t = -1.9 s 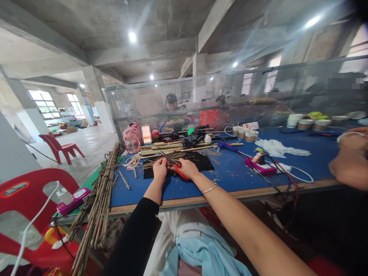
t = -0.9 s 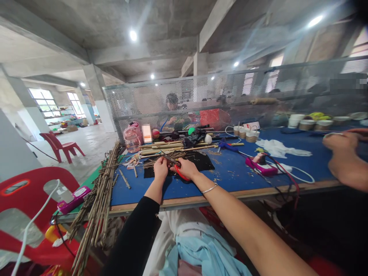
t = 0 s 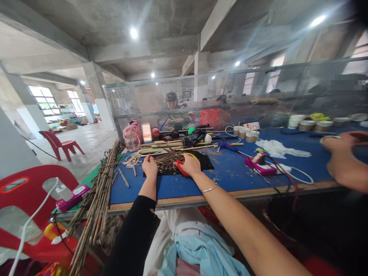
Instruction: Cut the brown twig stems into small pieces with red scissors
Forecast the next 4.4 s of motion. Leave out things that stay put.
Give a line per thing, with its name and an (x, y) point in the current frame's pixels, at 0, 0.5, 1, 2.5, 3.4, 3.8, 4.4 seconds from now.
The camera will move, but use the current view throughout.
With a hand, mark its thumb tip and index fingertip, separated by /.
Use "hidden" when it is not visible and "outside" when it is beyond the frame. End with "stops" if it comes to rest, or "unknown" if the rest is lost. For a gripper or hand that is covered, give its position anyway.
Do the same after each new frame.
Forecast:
red-handled scissors: (179, 164) (182, 158) (184, 156) (177, 163) stops
left hand: (152, 157)/(152, 155) (159, 160)/(160, 157) (153, 162)/(156, 161) (172, 157)/(173, 156) (172, 157)/(173, 156) (172, 158)/(173, 157) (175, 161)/(175, 158)
right hand: (175, 162)/(183, 159) (179, 158)/(184, 158) (180, 155)/(184, 156) (172, 166)/(175, 162) stops

